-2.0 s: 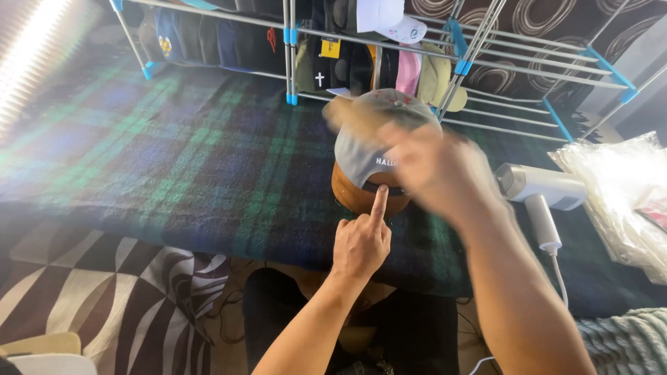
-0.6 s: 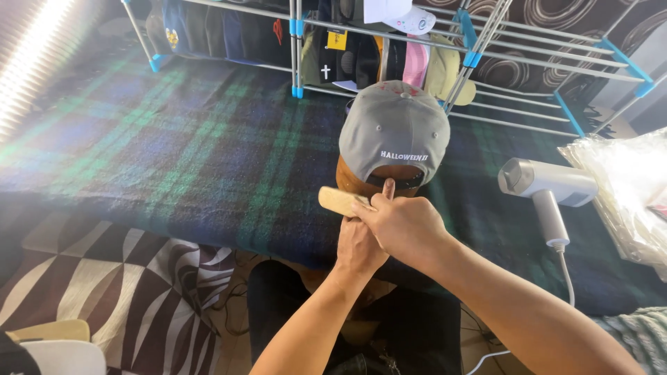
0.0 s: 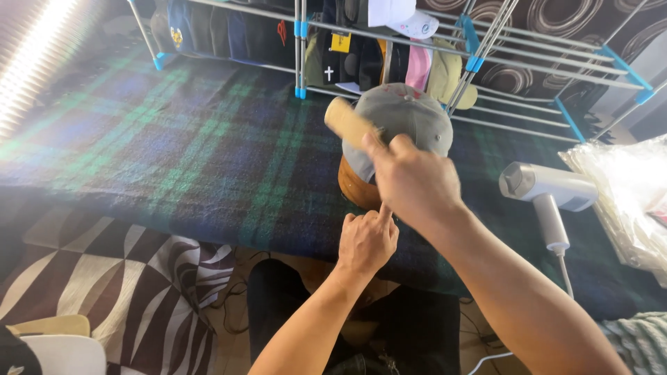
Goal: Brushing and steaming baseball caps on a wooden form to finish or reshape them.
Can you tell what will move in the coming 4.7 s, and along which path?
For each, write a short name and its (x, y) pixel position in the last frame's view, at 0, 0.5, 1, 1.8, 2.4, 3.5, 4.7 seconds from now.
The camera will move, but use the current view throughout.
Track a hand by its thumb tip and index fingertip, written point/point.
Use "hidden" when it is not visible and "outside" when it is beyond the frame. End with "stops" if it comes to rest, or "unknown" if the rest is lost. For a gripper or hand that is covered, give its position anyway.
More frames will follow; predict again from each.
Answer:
wooden cap brush: (354, 127) (409, 92) (308, 178) (332, 139) (353, 126) (389, 165) (367, 169)
left hand: (387, 223)/(390, 208) (386, 219)/(392, 178) (385, 221)/(390, 196) (385, 226)/(389, 206) (384, 217)/(392, 178) (390, 223)/(392, 190) (388, 229)/(388, 217)
right hand: (385, 168)/(372, 142) (437, 119)/(423, 102) (333, 192)/(331, 192) (381, 167)/(379, 159) (391, 165)/(398, 162) (421, 184)/(408, 166) (400, 204)/(393, 186)

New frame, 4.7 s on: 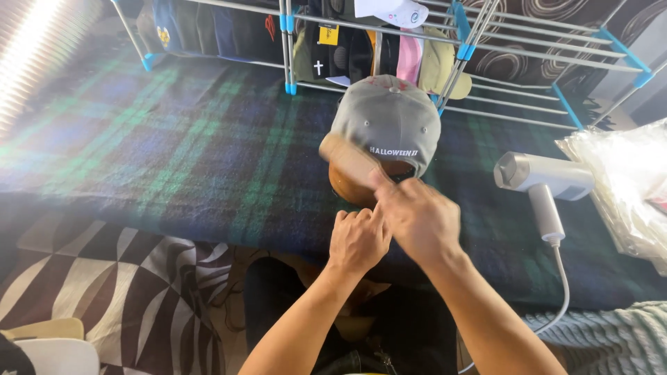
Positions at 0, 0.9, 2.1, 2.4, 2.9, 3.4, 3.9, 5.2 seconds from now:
wooden cap brush: (356, 165) (429, 148) (465, 129) (440, 91) (445, 157) (437, 188) (452, 120) (445, 175)
left hand: (382, 225)/(382, 212) (374, 216)/(367, 175) (360, 211)/(362, 174) stops
right hand: (390, 200)/(383, 181) (415, 195)/(440, 170) (483, 155)/(476, 140) (456, 114)/(452, 109) (438, 186)/(446, 170) (419, 208)/(445, 192) (451, 166)/(469, 143) (442, 199)/(452, 182)

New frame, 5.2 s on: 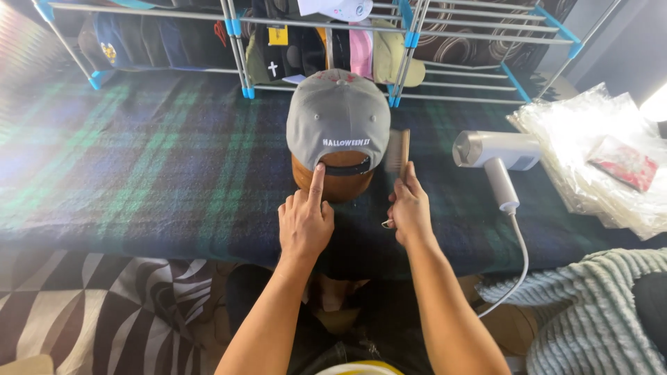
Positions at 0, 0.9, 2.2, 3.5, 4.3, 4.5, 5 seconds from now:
wooden cap brush: (400, 158) (410, 109) (411, 129) (394, 87) (399, 110) (400, 113) (396, 115)
left hand: (323, 206)/(319, 165) (323, 205)/(319, 165) (323, 205)/(320, 166) (322, 204)/(319, 165) (317, 192)/(316, 166) (289, 148)/(277, 142) (288, 148)/(292, 139)
right hand: (400, 182)/(409, 165) (399, 154)/(419, 132) (421, 147)/(420, 138) (418, 102)/(411, 88) (406, 124)/(404, 121) (402, 130)/(398, 130) (397, 139)/(394, 132)

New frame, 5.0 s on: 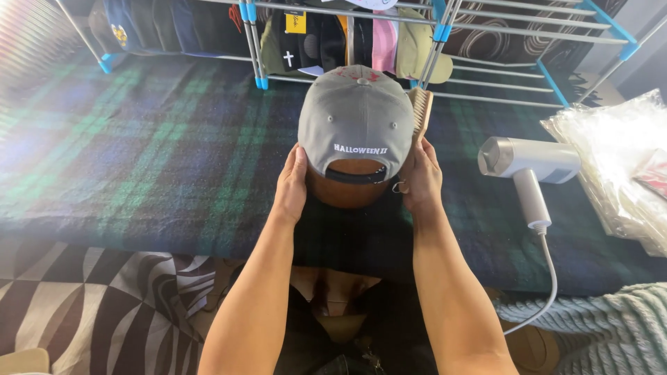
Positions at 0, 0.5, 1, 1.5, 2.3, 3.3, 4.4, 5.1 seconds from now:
wooden cap brush: (421, 118) (389, 122) (341, 167) (334, 196) (448, 187) (341, 193) (362, 189) (438, 168)
left hand: (300, 150)/(305, 140) (299, 151)/(301, 138) (279, 147)/(300, 139) (268, 146)/(302, 139) stops
right hand: (419, 144)/(416, 136) (405, 168)/(412, 139) (376, 203)/(367, 188) (373, 215)/(361, 205) (494, 214)/(466, 198) (383, 203)/(371, 204) (399, 200)/(394, 202) (429, 200)/(447, 180)

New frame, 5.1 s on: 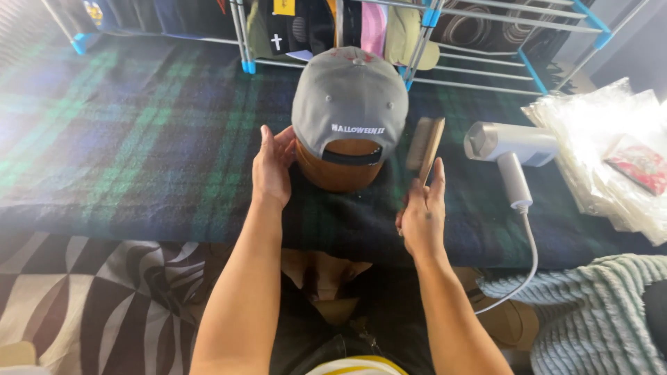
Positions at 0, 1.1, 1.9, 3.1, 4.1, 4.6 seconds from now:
wooden cap brush: (427, 151) (402, 152) (392, 54) (429, 114) (426, 76) (412, 126)
left hand: (262, 127)/(294, 126) (261, 126)/(293, 126) (263, 128)/(295, 128) (312, 148)/(292, 114) (317, 158)/(313, 162) (319, 160)/(310, 146)
right hand: (419, 182)/(436, 163) (395, 177)/(401, 168) (419, 77)/(417, 64) (430, 146)/(431, 126) (436, 95)/(432, 86) (404, 164)/(412, 144)

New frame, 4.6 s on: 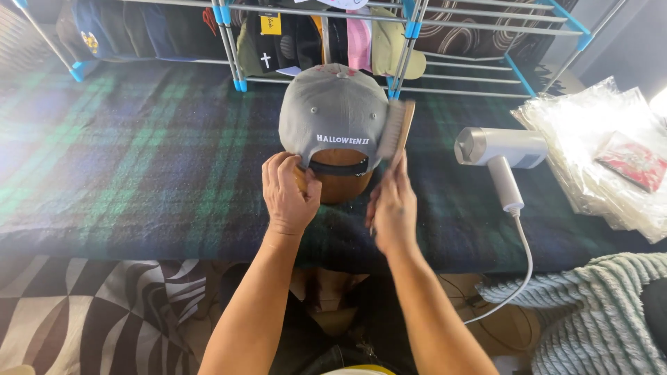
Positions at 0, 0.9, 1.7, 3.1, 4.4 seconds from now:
wooden cap brush: (397, 135) (275, 176) (292, 66) (340, 57) (352, 64)
left hand: (308, 173)/(298, 160) (283, 169)/(279, 158) (243, 160)/(250, 149) (222, 169)/(242, 156) (213, 172)/(224, 162)
right hand: (391, 173)/(399, 153) (313, 193)/(295, 177) (318, 89)/(311, 91) (358, 64)/(352, 53) (378, 94)/(366, 73)

